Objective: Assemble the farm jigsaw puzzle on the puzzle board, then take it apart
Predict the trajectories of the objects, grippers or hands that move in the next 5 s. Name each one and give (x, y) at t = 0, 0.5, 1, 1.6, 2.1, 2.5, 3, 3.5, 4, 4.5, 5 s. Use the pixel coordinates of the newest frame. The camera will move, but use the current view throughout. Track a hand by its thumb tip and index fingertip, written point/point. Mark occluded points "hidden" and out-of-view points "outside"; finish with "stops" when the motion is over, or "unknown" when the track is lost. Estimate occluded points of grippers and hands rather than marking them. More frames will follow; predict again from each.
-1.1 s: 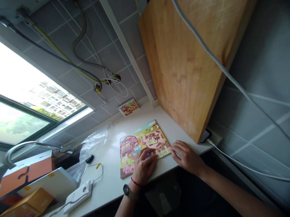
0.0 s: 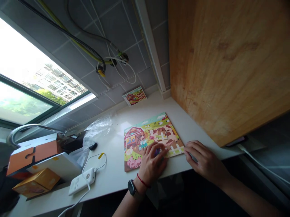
farm jigsaw puzzle: (151, 139) (156, 138) (155, 138) (152, 138) (151, 139) (151, 139) (152, 139) (151, 140) (152, 140) (147, 143) (142, 148)
left hand: (165, 158)/(168, 150) (159, 141)/(163, 132) (157, 142)/(161, 131) (152, 155)/(156, 150) (152, 161)/(156, 152) (154, 162)/(159, 157) (154, 164)/(159, 158) (149, 167)/(158, 157) (159, 167)/(160, 155) (165, 169)/(162, 150) (166, 170)/(162, 151)
right hand: (186, 151)/(184, 153) (187, 151)/(183, 153) (187, 150)/(183, 153) (186, 151)/(183, 154) (182, 155)/(177, 151) (181, 155)/(177, 151) (181, 156)/(178, 152) (182, 156)/(178, 152) (182, 156)/(178, 153) (180, 157)/(173, 149) (177, 158)/(173, 148)

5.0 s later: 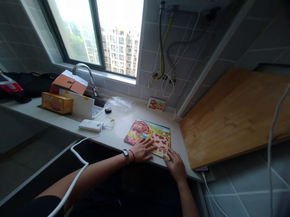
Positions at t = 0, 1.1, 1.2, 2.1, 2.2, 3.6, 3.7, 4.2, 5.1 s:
left hand: (153, 158)/(157, 147) (152, 156)/(154, 146) (152, 156)/(154, 146) (153, 150)/(152, 147) (154, 149)/(152, 147) (138, 145)/(143, 138) (137, 142)/(141, 139) (136, 139)/(141, 136) (143, 147)/(146, 144)
right hand: (165, 155)/(164, 150) (165, 156)/(168, 149) (165, 156)/(167, 150) (164, 156)/(161, 150) (164, 155)/(160, 150) (157, 152)/(153, 146) (157, 152)/(153, 146) (158, 152)/(155, 148) (158, 153)/(156, 148)

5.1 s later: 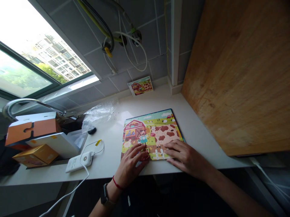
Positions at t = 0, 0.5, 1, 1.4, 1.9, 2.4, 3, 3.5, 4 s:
farm jigsaw puzzle: (151, 134) (152, 133) (152, 133) (152, 132) (152, 132) (152, 131) (151, 129) (151, 128) (148, 128)
stack of jigsaw pieces: hidden hidden hidden hidden hidden (176, 139) (170, 139) (167, 138) (165, 137)
left hand: (146, 159)/(148, 153) (141, 153)/(147, 148) (149, 155)/(154, 147) (158, 158)/(161, 147) (156, 156)/(159, 144) (155, 156)/(158, 141) (153, 147)/(155, 139) (147, 147)/(152, 142) (143, 148)/(146, 141)
right hand: (168, 158)/(163, 153) (168, 157)/(163, 150) (170, 154)/(164, 148) (170, 152)/(165, 148) (173, 149)/(165, 145) (178, 142)/(171, 138) (175, 143)/(166, 139) (171, 146)/(165, 142) (169, 146)/(165, 142)

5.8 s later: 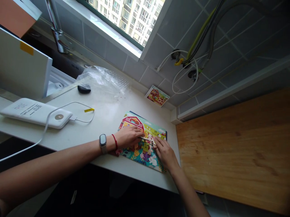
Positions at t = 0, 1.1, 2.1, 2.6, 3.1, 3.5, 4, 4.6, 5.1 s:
stack of jigsaw pieces: (151, 140) (152, 136) (147, 131) (147, 131) (157, 132) (157, 126) (155, 124) (160, 124) (158, 124)
right hand: (157, 145)/(153, 138) (159, 141)/(155, 130) (154, 139)/(149, 130) (150, 138)/(149, 129) (157, 135)/(155, 129) (155, 126)/(154, 122) (154, 124)/(154, 121) (159, 123)/(158, 122) (158, 124)/(158, 121)

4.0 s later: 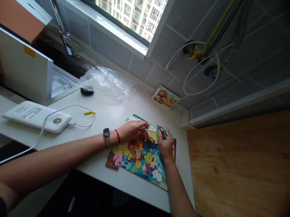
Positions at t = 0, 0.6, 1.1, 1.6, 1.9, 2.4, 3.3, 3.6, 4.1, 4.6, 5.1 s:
stack of jigsaw pieces: (162, 130) (167, 131) (165, 130) (161, 130) (160, 132) (158, 136) (155, 138) (155, 140) (156, 138) stops
left hand: (143, 130)/(149, 129) (147, 140)/(150, 138) (146, 133)/(153, 130) (156, 126)/(158, 123) (151, 131)/(156, 130) (152, 135)/(159, 132) (152, 144)/(165, 128) (151, 145)/(167, 131) (160, 141)/(162, 136) (160, 134)/(161, 130) (156, 131)/(161, 131)
right hand: (160, 130)/(160, 126) (166, 129)/(165, 128) (165, 130)/(165, 127) (163, 133)/(165, 128) (159, 135)/(160, 126) (157, 138)/(156, 129) (151, 143)/(152, 132) (151, 144)/(151, 134) (153, 141)/(154, 135) (151, 141)/(154, 132) (151, 141)/(154, 132)

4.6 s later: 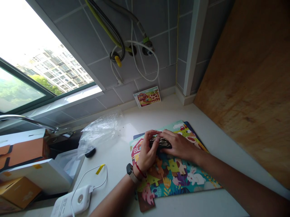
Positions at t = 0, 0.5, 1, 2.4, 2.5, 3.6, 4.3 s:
left hand: (157, 138)/(157, 133) (153, 138)/(158, 133) (152, 135)/(157, 132) (151, 134)/(155, 130) (150, 133)/(155, 130) (149, 135)/(155, 131) (149, 138)/(158, 131)
right hand: (161, 149)/(156, 138) (162, 148)/(156, 138) (162, 148)/(155, 136) (157, 148)/(154, 137) (158, 148)/(154, 137) (159, 148)/(156, 137) (155, 150)/(154, 139)

